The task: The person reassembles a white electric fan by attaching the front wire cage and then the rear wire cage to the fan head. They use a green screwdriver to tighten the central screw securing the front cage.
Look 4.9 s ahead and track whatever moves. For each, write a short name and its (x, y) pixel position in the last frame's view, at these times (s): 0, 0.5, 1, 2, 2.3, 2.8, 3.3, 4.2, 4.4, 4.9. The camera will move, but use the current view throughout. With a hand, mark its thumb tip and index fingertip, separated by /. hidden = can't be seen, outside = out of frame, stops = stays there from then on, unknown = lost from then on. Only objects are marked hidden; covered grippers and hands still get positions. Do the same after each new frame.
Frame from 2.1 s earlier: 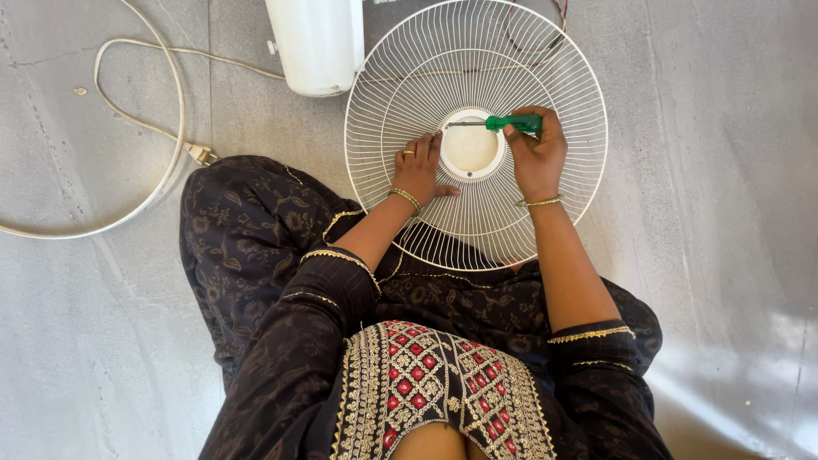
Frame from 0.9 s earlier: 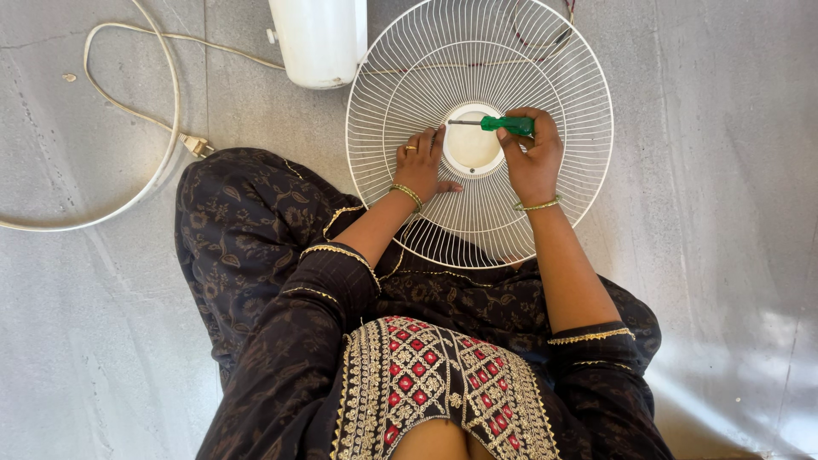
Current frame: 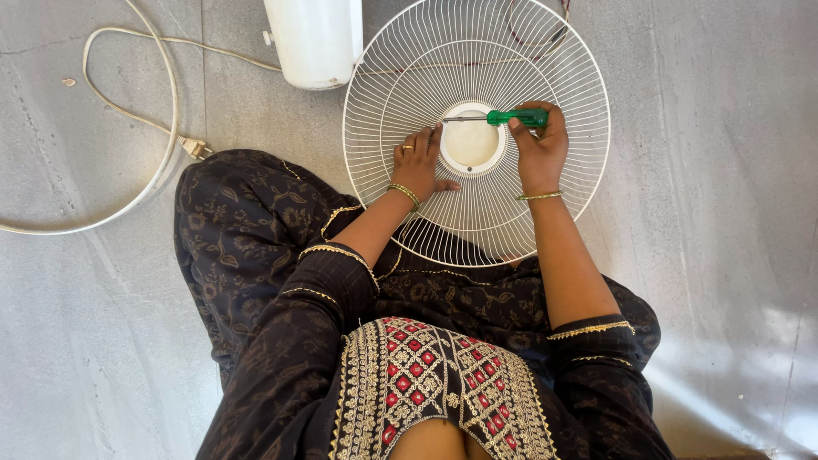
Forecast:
right hand: (511, 120)/(524, 106) (524, 121)/(535, 109) (529, 121)/(539, 109) (525, 121)/(537, 109) (514, 123)/(526, 110) (505, 126)/(516, 111) (509, 123)/(520, 110) (504, 125)/(515, 110) (504, 126)/(515, 110) (480, 122)/(499, 107)

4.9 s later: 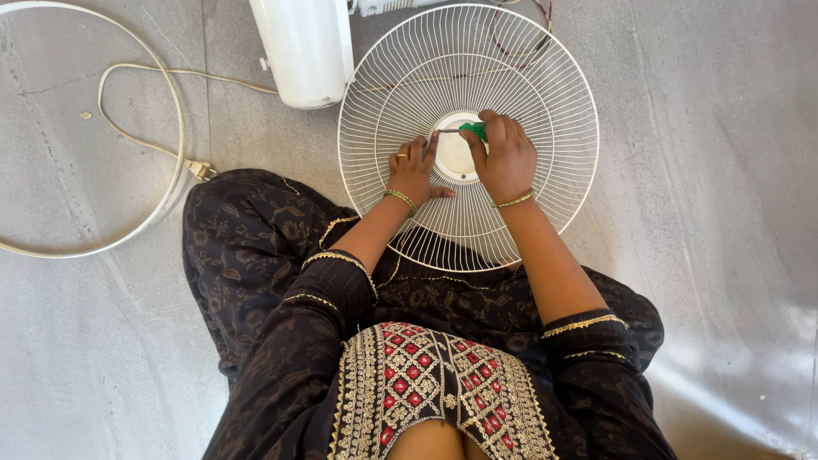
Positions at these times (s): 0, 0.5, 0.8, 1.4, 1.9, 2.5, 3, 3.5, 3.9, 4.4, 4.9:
green-handled screwdriver: (467, 129) (463, 122) (457, 114) (455, 120) (456, 116) (458, 118) (461, 113) (460, 111) (457, 107) (466, 105) (465, 107)
left hand: (454, 202)/(433, 133) (454, 204)/(429, 135) (451, 201)/(424, 133) (451, 200)/(425, 132) (452, 200)/(424, 132) (453, 198)/(426, 131) (453, 197)/(425, 131) (453, 193)/(428, 132) (453, 186)/(429, 133) (453, 179)/(432, 130) (456, 179)/(434, 130)
right hand: (464, 130)/(482, 114) (467, 113)/(489, 116) (469, 116)/(470, 98) (458, 115)/(479, 110) (449, 120)/(476, 110) (445, 118)/(475, 119) (455, 113)/(484, 109) (447, 115)/(475, 109) (459, 110)/(464, 88) (475, 115)/(483, 91) (462, 109)/(485, 81)

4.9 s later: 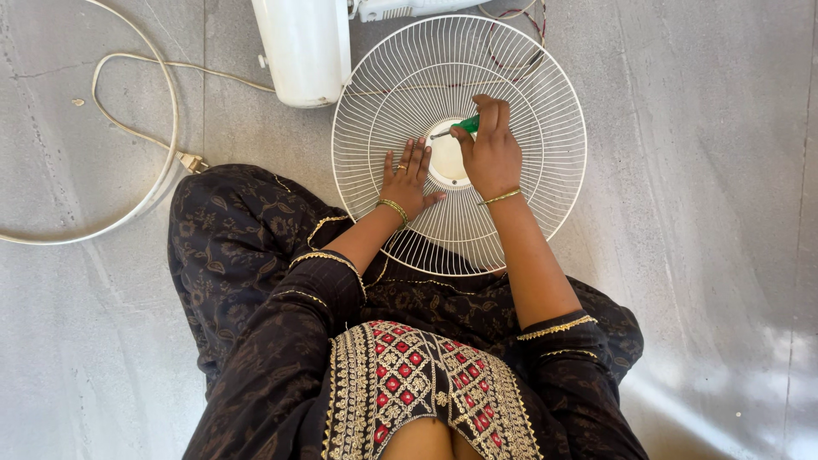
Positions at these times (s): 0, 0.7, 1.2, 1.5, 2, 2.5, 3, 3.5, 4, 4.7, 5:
green-handled screwdriver: (459, 129) (461, 137) (643, 160) (607, 199) (595, 217) stops
white front wire cage with center cap: (456, 152) (456, 160) (475, 161) (484, 170) (498, 185) (572, 240) (637, 360) (599, 342) (451, 164) outside outside
white fan body with blades and rear cage: (303, 41) (303, 41) (303, 41) (303, 41) (303, 41) (303, 41) (303, 41) (303, 41) (303, 41) (378, 45) (372, 80)
left hand: (446, 196)/(427, 147) (444, 199)/(429, 151) (387, 153)/(350, 118) (393, 164)/(392, 162) (407, 195)/(407, 181) (447, 276)/(439, 230) (325, 364)/(369, 259) (251, 280)/(346, 229) (154, 190)/(223, 148) (133, 187)/(160, 119) (146, 206)/(147, 136)
right hand: (455, 129)/(478, 105) (466, 133)/(488, 141) (648, 191)/(640, 192) (627, 229)/(631, 237) (602, 204)/(590, 215) (685, 304)/(661, 296) outside/(772, 428) outside (656, 137)/(656, 98) (457, 86)/(461, 60) (468, 174)/(469, 158)

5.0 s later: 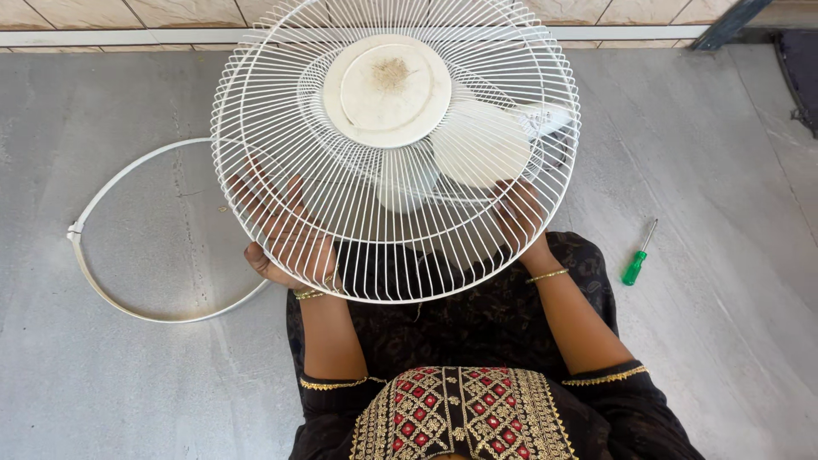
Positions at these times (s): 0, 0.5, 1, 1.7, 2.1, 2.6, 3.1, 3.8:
white front wire cage with center cap: (387, 96) (449, 142) (454, 136) (445, 137) (434, 141) (447, 144) (449, 147) (445, 157)
white fan body with blades and rear cage: (415, 134) (429, 164) (429, 165) (420, 170) (411, 166) (425, 161) (429, 155) (423, 167)
left hand: (252, 251)/(258, 199) (316, 237)/(308, 170) (325, 210)/(326, 165) (348, 202)/(307, 165) (328, 198)/(291, 165) (364, 205)/(337, 171) (351, 204)/(329, 181) (302, 214)/(267, 194)
right hand: (495, 214)/(493, 200) (510, 278)/(505, 263) (545, 149)/(537, 149) (545, 140)/(526, 154) (542, 142)/(529, 155) (535, 143)/(536, 144) (541, 141)/(532, 147) (530, 145)/(532, 139)

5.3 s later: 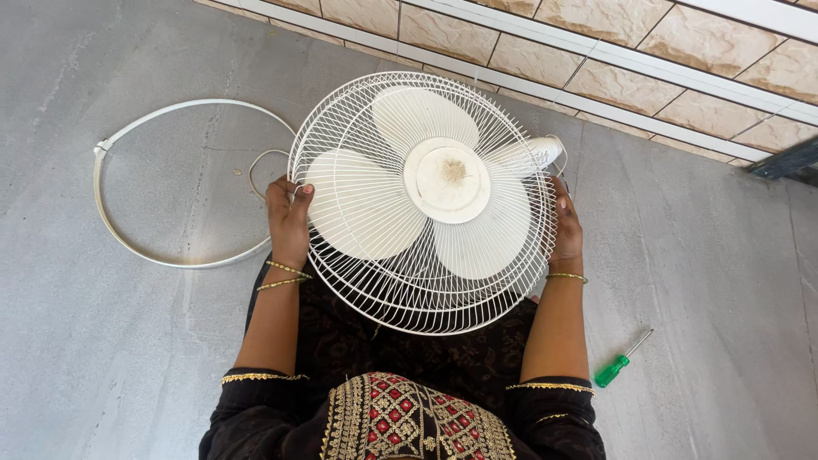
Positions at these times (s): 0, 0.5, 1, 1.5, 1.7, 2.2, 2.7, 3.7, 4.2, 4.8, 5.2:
white front wire cage with center cap: (445, 181) (440, 182) (443, 182) (447, 191) (449, 195) (454, 193) (456, 192) (447, 175) (442, 159) (457, 154) (451, 158)
white fan body with blades and rear cage: (428, 185) (426, 191) (434, 196) (427, 200) (428, 204) (430, 203) (430, 205) (414, 197) (398, 197) (416, 188) (401, 193)
left hand: (308, 186)/(300, 191) (297, 184)/(294, 190) (293, 177)/(297, 188) (287, 178)/(298, 175) (290, 175)/(301, 176) (300, 169)/(309, 178) (301, 168)/(309, 172) (295, 153)/(294, 157) (293, 159)/(295, 166) (268, 175)/(266, 167) (296, 173)/(298, 152)
right hand: (559, 199)/(547, 177) (572, 202)/(544, 180) (579, 192)/(543, 185) (572, 194)/(546, 195) (566, 196)/(548, 204) (556, 207)/(545, 216) (568, 203)/(549, 211) (551, 204)/(546, 203) (549, 197)/(548, 177) (558, 197)/(549, 184) (556, 195)/(542, 184)

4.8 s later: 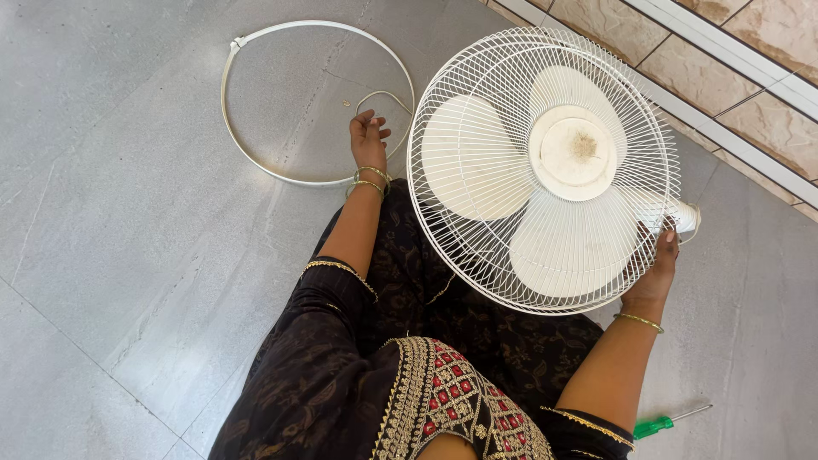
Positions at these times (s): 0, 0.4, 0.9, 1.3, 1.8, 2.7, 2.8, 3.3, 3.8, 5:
white front wire cage with center cap: (571, 153) (569, 155) (567, 153) (589, 154) (619, 166) (628, 171) (628, 171) (634, 165) (661, 164) (787, 204)
left hand: (375, 120)/(375, 112) (411, 124)/(415, 106) (439, 125)/(424, 97) (450, 128)/(428, 89) (481, 154)/(454, 102) (483, 178)/(471, 145) (483, 177)/(474, 143) (490, 153)/(470, 109) (504, 137)/(510, 97) (586, 227)/(578, 176)
right hand: (672, 230)/(662, 214) (672, 226)/(655, 211) (672, 227)/(649, 209) (684, 233)/(663, 207) (698, 244)/(671, 214) (703, 249)/(674, 218) (703, 249)/(673, 218) (708, 248)/(683, 213) (710, 254)/(693, 217) (773, 363)/(782, 346)

